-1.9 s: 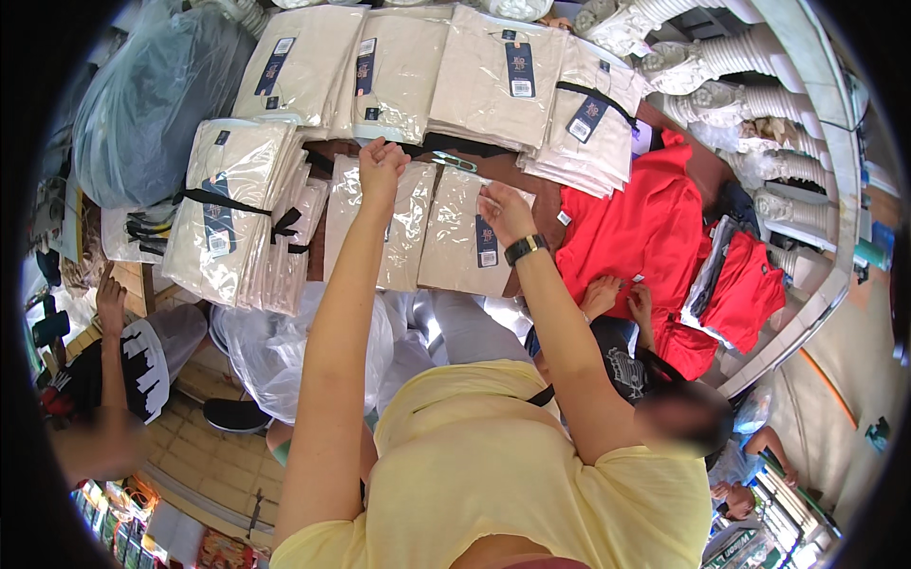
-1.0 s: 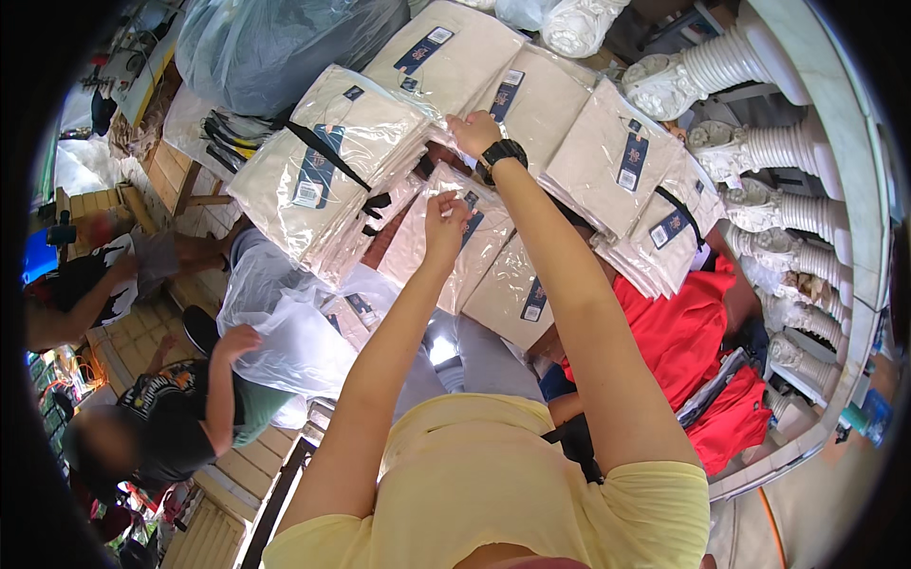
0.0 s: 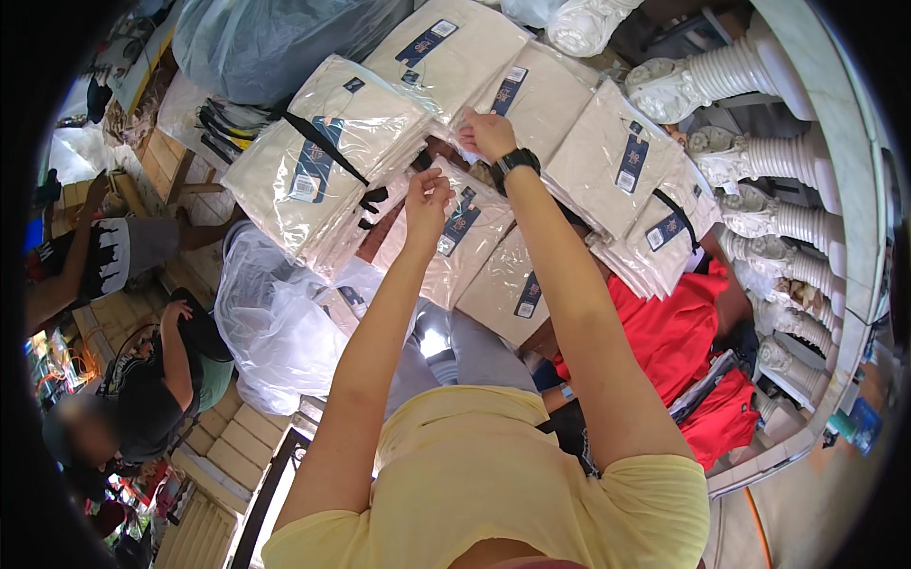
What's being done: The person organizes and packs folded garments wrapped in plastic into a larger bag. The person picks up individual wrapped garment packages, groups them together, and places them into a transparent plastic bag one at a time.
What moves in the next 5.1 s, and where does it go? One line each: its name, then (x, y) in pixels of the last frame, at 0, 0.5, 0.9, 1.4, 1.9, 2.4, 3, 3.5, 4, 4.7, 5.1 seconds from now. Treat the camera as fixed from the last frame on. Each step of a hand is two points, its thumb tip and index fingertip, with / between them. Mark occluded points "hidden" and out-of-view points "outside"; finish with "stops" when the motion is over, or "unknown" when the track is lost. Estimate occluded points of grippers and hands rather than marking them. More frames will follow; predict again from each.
wrapped cream garment pack: (448, 53) (457, 52) (519, 114) (513, 262) (480, 311) (461, 323) (450, 322) (469, 340) (465, 336) (464, 367) (443, 260)
left hand: (447, 183)/(440, 173) (437, 185)/(430, 175) (433, 176)/(445, 175) (476, 260)/(477, 234) (438, 312)/(445, 280) (427, 315)/(431, 289) (420, 310)/(423, 286) (435, 324)/(443, 304) (374, 275)/(424, 308) (412, 364)/(423, 339) (428, 303)/(438, 286)
right hand: (464, 108)/(462, 125) (465, 83)/(475, 81) (562, 152)/(563, 133) (547, 320)/(550, 288) (504, 336)/(514, 309) (492, 342)/(502, 317) (485, 339)/(495, 309) (497, 349)/(503, 328) (509, 335)/(506, 302) (548, 335)/(528, 333) (514, 238)/(526, 221)

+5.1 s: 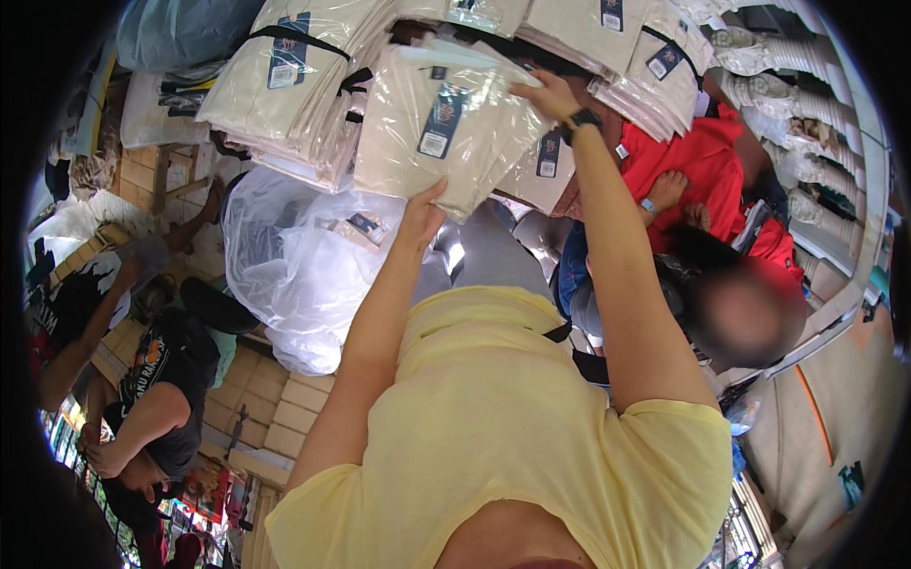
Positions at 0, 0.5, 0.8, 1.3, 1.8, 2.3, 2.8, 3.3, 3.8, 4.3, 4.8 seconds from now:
wrapped cream garment pack: (444, 125) (430, 112) (420, 109) (464, 167) (523, 188) (527, 189) (490, 215) (471, 204) (456, 167) (448, 125) (431, 97)
wrapped cream garment pack: hidden hidden hidden (442, 81) (441, 105) (442, 111) (438, 99) (438, 99) (438, 99) hidden hidden
left hand: (441, 180)/(447, 165) (387, 155)/(348, 167) (383, 147)/(361, 146) (426, 202)/(410, 181) (421, 155)/(421, 165) (407, 156)/(400, 172) (451, 186)/(442, 173) (433, 210)/(442, 204) (445, 193)/(460, 193) (423, 131)/(394, 95) (422, 123)/(381, 93)
right hand: (512, 92)/(518, 78) (483, 124)/(497, 109) (465, 105)/(481, 108) (496, 174)/(484, 172) (558, 214)/(543, 199) (563, 216)/(548, 201) (526, 227)/(513, 199) (482, 182)/(499, 144) (447, 152)/(440, 107) (483, 127)/(496, 120) (466, 80)/(503, 51)

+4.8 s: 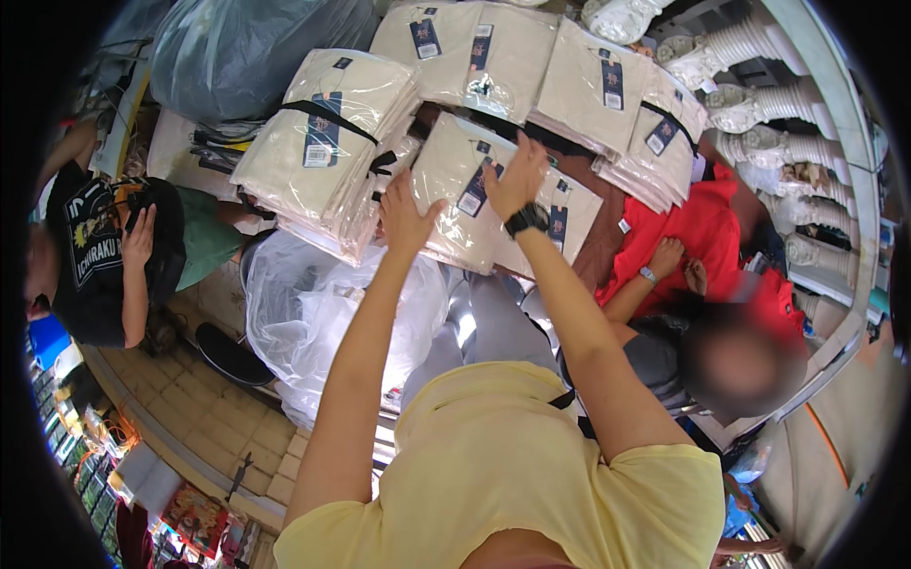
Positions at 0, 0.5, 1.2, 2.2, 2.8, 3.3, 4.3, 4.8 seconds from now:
stack of wrapped cream garments: (424, 47) (433, 42) (506, 241) (459, 194) (462, 188) (480, 186) (539, 220) (551, 227)
single wrapped cream garment: (559, 220) (559, 220) (559, 220) (559, 220) (594, 253) (508, 61) (495, 95) (495, 95)
left hand: (445, 203)/(408, 171) (441, 223)/(428, 197) (477, 243)/(474, 224) (420, 210)/(392, 180) (426, 205)/(399, 180) (435, 193)/(415, 174) (498, 267)/(488, 223) (517, 270)/(510, 246)
right hand: (487, 163)/(522, 137) (448, 70)/(463, 62) (539, 290)/(535, 259) (511, 191)/(529, 165) (587, 263)/(595, 249) (527, 38)/(554, 32) (548, 264)/(560, 230) (572, 264)/(574, 238)

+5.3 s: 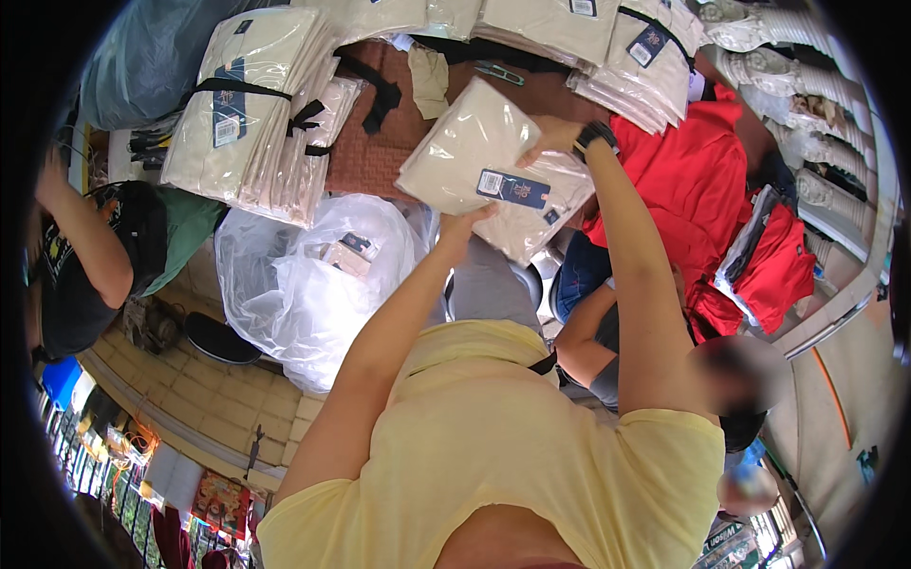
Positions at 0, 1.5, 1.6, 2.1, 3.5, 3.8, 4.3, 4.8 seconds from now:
stack of wrapped cream garments: (498, 171) (511, 161) (511, 161) (511, 161) (402, 174) (399, 180) (459, 166) (502, 155)
black fabric strap: (382, 97) (400, 140) (407, 140) (383, 133) hidden hidden (379, 96) (406, 98)
left hand: (496, 207)/(481, 190) (401, 177)/(400, 172) (399, 179)/(399, 174) (419, 162)/(397, 136) (366, 175)/(354, 151) (368, 173)/(357, 155) (427, 162)/(413, 140) (479, 149)/(447, 133)
right hand: (526, 167)/(513, 138) (408, 156)/(402, 158) (429, 164)/(427, 159) (540, 182)/(562, 174) (423, 181)/(423, 169) (416, 188)/(411, 184) (499, 174)/(500, 173) (561, 166)/(564, 167)

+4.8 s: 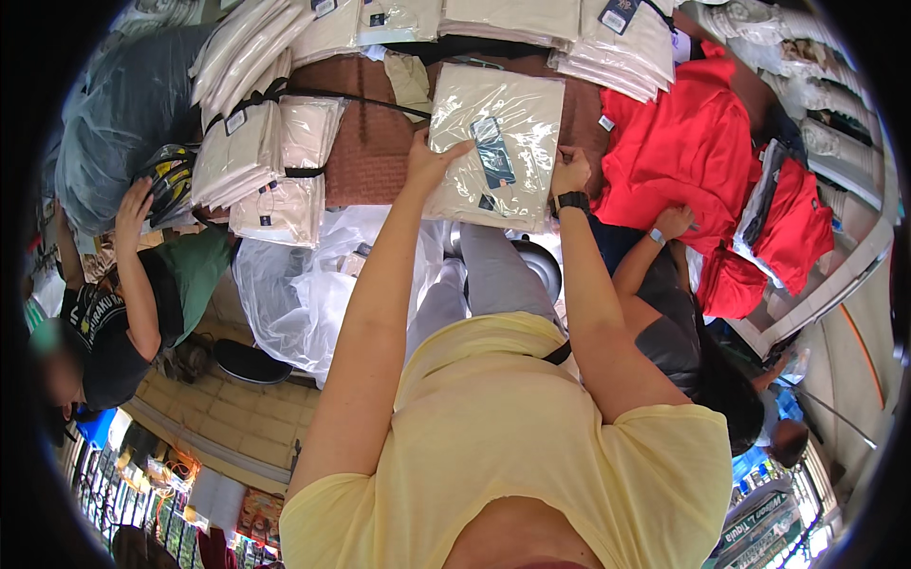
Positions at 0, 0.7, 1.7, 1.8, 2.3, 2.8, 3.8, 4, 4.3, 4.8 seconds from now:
black fabric strap: (391, 105) (389, 105) (405, 142) (405, 112) (395, 99) (396, 101) (410, 140) (411, 137) (399, 110) (407, 119)
left hand: (470, 144)/(437, 132) (470, 145)/(435, 132) (411, 148)/(407, 138) (413, 139)/(397, 125) (480, 132)/(443, 102) (543, 110)/(520, 81) (401, 143)/(395, 139) (401, 137)/(397, 132) (371, 108)/(368, 110) (387, 106)/(397, 108)
right hand: (557, 148)/(561, 149) (572, 147)/(567, 142) (599, 147)/(592, 152) (602, 156)/(595, 159) (609, 175)/(604, 177) (491, 229)/(480, 221) (541, 177)/(542, 172) (538, 178)/(540, 172) (539, 180)/(542, 176) (554, 175)/(551, 170)

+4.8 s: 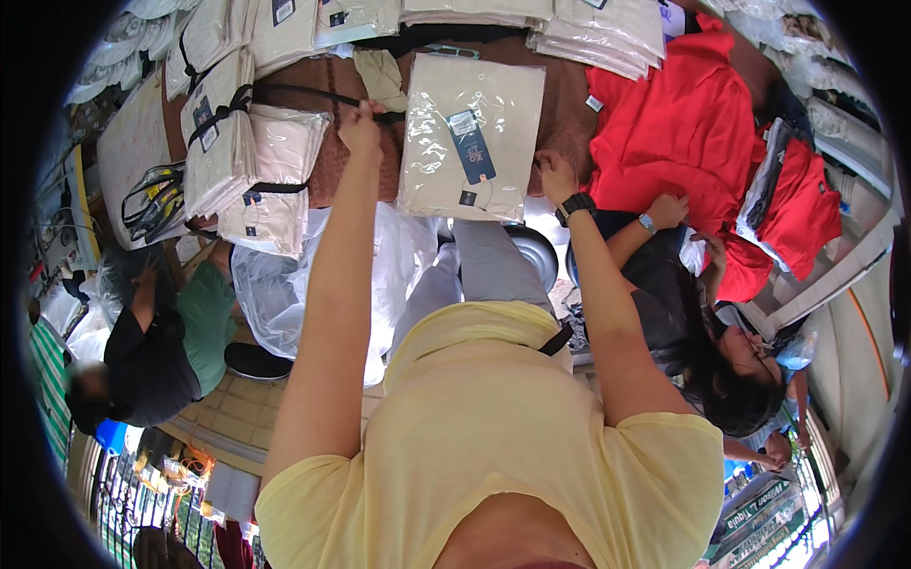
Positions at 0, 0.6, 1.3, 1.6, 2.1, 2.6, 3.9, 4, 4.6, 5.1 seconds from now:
black fabric strap: (382, 114) (383, 133) (386, 132) (371, 98) (365, 93) (374, 104) (356, 116) (347, 120) (424, 147) (506, 124)
left hand: (363, 101)/(374, 102) (371, 123)/(369, 123) (419, 128)/(404, 113) (439, 134)/(415, 112) (471, 107)/(433, 69) (506, 96)/(475, 54) (404, 134)/(397, 131) (396, 139)/(388, 138) (417, 140)/(415, 132) (415, 157)/(379, 155)
right hand: (541, 159)/(538, 154) (606, 170)/(611, 171) (487, 141)/(484, 130) (555, 168)/(565, 162) (551, 166)/(555, 160) (541, 150)/(541, 143) (572, 217)/(568, 212) (575, 219)/(575, 215) (437, 156)/(431, 139) (465, 92)/(476, 80)

